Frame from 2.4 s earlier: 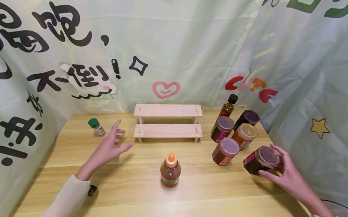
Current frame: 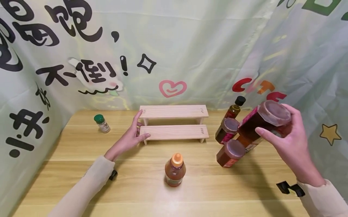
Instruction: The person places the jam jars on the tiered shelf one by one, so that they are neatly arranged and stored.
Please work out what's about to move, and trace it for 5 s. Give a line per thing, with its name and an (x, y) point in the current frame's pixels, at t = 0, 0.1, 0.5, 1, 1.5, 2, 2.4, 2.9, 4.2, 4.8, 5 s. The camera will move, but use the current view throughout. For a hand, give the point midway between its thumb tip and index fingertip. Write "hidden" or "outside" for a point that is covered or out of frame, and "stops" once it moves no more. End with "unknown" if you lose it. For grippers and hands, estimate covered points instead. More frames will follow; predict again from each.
dark red jam jar: (264, 122) (258, 117) (228, 106) (197, 98) (173, 99) (164, 101) (162, 102) stops
right hand: (272, 118) (265, 113) (232, 100) (200, 93) (176, 94) (167, 96) (164, 97) (163, 96) (206, 100) (231, 125) (238, 133)

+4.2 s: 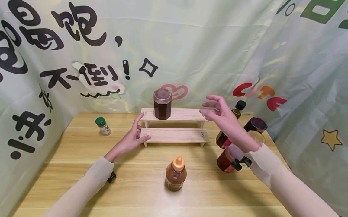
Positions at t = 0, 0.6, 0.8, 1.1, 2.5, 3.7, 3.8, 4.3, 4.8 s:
red jam jar with red label: (230, 159) (230, 159) (230, 159) (230, 159) (230, 158) (216, 135) (214, 131) (202, 112) (196, 106)
right hand: (207, 103) (232, 129) (238, 137) (241, 145) (236, 156) (221, 134) (218, 127) (205, 108) (199, 102)

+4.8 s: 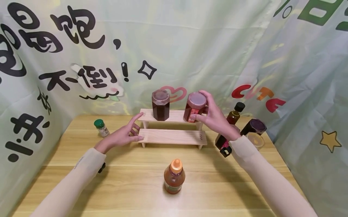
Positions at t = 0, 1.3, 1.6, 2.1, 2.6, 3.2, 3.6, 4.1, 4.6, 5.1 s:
right hand: (198, 104) (198, 101) (209, 100) (229, 111) (252, 124) (264, 140) (259, 145) (256, 144) (255, 145) (257, 149)

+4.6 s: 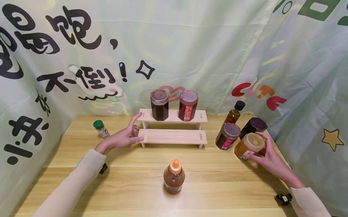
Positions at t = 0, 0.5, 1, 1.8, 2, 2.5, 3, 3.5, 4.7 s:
orange jam jar: (250, 146) (250, 150) (247, 151) (221, 147) (212, 143) (190, 137) (173, 133) (159, 131) (151, 128)
right hand: (255, 144) (258, 148) (256, 150) (227, 143) (218, 140) (196, 135) (176, 130) (161, 129) (154, 127)

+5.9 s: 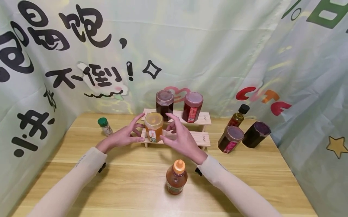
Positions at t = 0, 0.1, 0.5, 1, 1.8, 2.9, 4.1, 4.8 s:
dark jam jar with magenta label: (231, 139) (231, 139) (231, 139) (231, 139) (231, 139) (232, 140) (228, 143) (223, 140)
right hand: (166, 126) (169, 126) (184, 126) (210, 124) (239, 128) (235, 136) (232, 139) (226, 137)

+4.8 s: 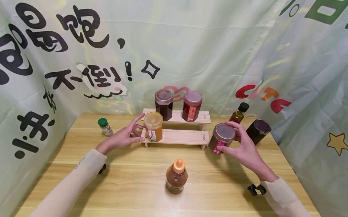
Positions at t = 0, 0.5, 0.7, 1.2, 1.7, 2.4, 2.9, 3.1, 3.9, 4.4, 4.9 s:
dark jam jar with magenta label: (222, 139) (209, 136) (203, 136) (189, 133) (181, 132) (178, 129) stops
right hand: (226, 135) (213, 133) (206, 132) (190, 130) (183, 129) (181, 126) (180, 125) (181, 125) (192, 127) (213, 128) (239, 129)

